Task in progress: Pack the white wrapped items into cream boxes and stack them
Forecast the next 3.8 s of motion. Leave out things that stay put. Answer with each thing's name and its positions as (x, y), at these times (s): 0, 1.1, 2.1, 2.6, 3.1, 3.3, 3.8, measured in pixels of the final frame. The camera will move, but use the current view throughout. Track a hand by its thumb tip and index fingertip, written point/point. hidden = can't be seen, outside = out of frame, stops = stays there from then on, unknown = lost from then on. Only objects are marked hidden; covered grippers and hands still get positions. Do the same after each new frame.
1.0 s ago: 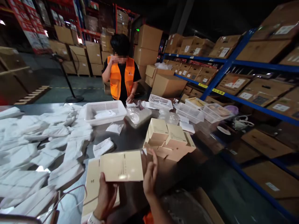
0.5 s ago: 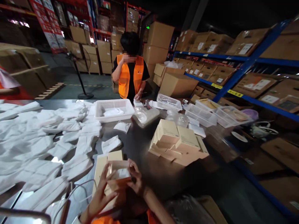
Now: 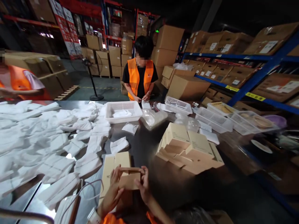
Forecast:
cream cardboard box: (128, 180) (141, 191) (156, 215) (154, 221) (147, 223) (148, 222) outside
left hand: (125, 187)/(125, 174) (137, 181)/(141, 167) (152, 197)/(156, 180) (151, 189)/(154, 181) (135, 194)/(139, 187) (140, 207)/(144, 195) (146, 204)/(151, 202)
right hand: (137, 180)/(140, 167) (142, 167)/(136, 170) (160, 179)/(153, 180) unknown

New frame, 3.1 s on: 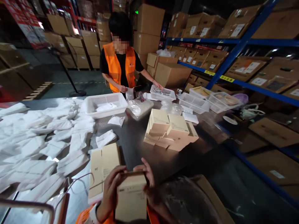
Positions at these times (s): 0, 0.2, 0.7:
left hand: (118, 177)/(124, 171) (122, 186)/(128, 175) (129, 183)/(135, 180)
right hand: (145, 185)/(139, 163) (140, 187)/(133, 175) (142, 183)/(136, 181)

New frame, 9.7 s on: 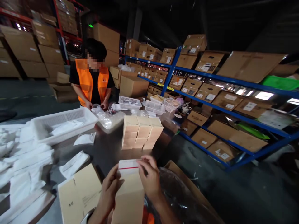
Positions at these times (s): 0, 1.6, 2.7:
cream cardboard box: (129, 193) (136, 184) (126, 192)
right hand: (137, 166)/(133, 161) (144, 171)/(142, 155) (133, 182)/(131, 176)

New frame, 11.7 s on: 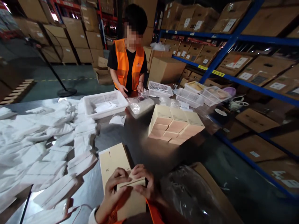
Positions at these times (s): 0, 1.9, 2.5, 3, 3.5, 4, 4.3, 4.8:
cream cardboard box: (131, 198) (167, 109) stops
cream cardboard box with red strip: (114, 163) hidden (130, 178) (123, 165) (131, 174) (134, 169) (137, 178) (136, 171)
right hand: (136, 188)/(134, 181) (171, 123)/(170, 119) (143, 166)/(142, 153) (133, 154)/(142, 138) (137, 147)/(138, 139) (130, 148)/(123, 148) (133, 147)/(127, 151) unknown

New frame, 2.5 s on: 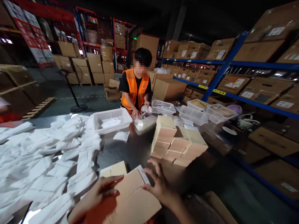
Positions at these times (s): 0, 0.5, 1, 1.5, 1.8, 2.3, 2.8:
cream cardboard box with red strip: (128, 199) (122, 184) (130, 194) (132, 187) (135, 197) (134, 192) (141, 201)
left hand: (117, 190)/(119, 177) (123, 177)/(126, 182) (120, 170)/(119, 165) (129, 184)/(128, 165) (129, 185)/(128, 167) (125, 175)/(124, 158) (132, 173)/(136, 177)
right hand: (143, 187)/(142, 172) (133, 172)/(142, 155) (137, 165)/(139, 156) (130, 164)/(124, 164) (133, 163)/(127, 167) unknown

